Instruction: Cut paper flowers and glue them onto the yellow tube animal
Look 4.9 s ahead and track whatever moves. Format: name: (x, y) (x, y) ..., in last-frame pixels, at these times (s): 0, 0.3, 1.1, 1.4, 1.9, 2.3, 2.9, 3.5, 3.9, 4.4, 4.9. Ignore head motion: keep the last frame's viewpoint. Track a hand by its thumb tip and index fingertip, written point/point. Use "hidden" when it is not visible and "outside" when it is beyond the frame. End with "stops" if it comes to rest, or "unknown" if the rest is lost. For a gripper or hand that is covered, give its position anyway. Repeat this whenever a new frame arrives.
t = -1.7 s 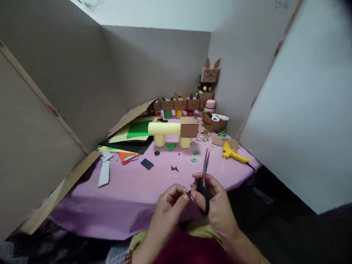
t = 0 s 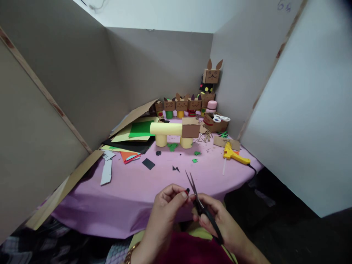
right hand: (200, 218)/(189, 203) (197, 224)/(184, 206) (193, 227)/(184, 205) (192, 224)/(184, 205) (193, 224)/(187, 203) (193, 222)/(185, 204) (193, 222)/(185, 203) (193, 221)/(185, 206) (192, 223)/(184, 205) (192, 223)/(184, 205) (193, 219)/(183, 202)

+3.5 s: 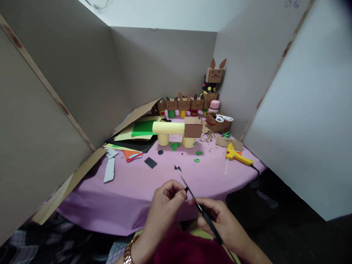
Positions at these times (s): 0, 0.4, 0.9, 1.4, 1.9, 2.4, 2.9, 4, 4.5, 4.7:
black-handled scissors: (199, 207) (199, 207) (198, 208) (198, 207) (199, 208) (199, 209) (203, 193) (204, 187) (192, 208) (192, 209)
small black paper flower cutout: (186, 189) (186, 189) (186, 190) (186, 188) (185, 190) (184, 191) (186, 190) (190, 196) (187, 197) (185, 195)
left hand: (186, 193)/(185, 197) (185, 193)/(184, 197) (184, 193)/(184, 197) (188, 190)/(188, 196) (184, 193)/(184, 197) (184, 194)/(183, 197) (186, 192)/(186, 197) (192, 196)/(190, 202) (188, 194)/(185, 200) (187, 193)/(185, 199)
right hand: (195, 220)/(187, 205) (194, 222)/(186, 204) (194, 222)/(185, 204) (195, 218)/(185, 201) (195, 220)/(186, 203) (195, 222)/(188, 208) (193, 204)/(191, 189) (189, 197)/(193, 181) (187, 226)/(186, 203) (187, 225)/(186, 203)

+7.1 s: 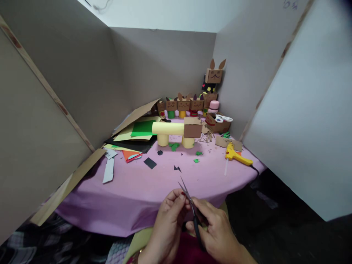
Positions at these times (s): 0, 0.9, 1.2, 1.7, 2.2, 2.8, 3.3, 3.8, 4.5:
black-handled scissors: (193, 209) (198, 210) (199, 210) (199, 209) (197, 197) (199, 167) stops
small black paper flower cutout: (186, 194) (186, 193) (185, 193) (184, 193) (182, 186) (179, 174) stops
left hand: (188, 196)/(185, 199) (188, 195)/(186, 200) (188, 194)/(187, 199) (188, 194)/(185, 201) (186, 187)/(183, 192) (180, 173)/(179, 177) (181, 175)/(181, 181) (178, 179)/(182, 182) (177, 177)/(178, 182)
right hand: (187, 223)/(185, 201) (194, 224)/(190, 204) (196, 225)/(191, 204) (196, 224)/(193, 210) (193, 210)/(191, 201) (206, 170)/(200, 169) (179, 173)/(177, 178) (181, 175)/(181, 181) (178, 174)/(176, 177)

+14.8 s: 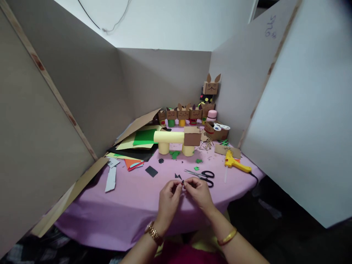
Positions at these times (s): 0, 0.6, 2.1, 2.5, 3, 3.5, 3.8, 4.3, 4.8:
small black paper flower cutout: (183, 183) (182, 183) (182, 182) (182, 181) (156, 159) (159, 159) (164, 156) stops
left hand: (182, 185)/(184, 185) (179, 182)/(181, 185) (182, 184)/(181, 189) (180, 183)/(179, 188) (155, 160)/(155, 164) (159, 159)/(157, 159) (163, 157)/(161, 157) (165, 156)/(162, 158) (154, 172)/(150, 171)

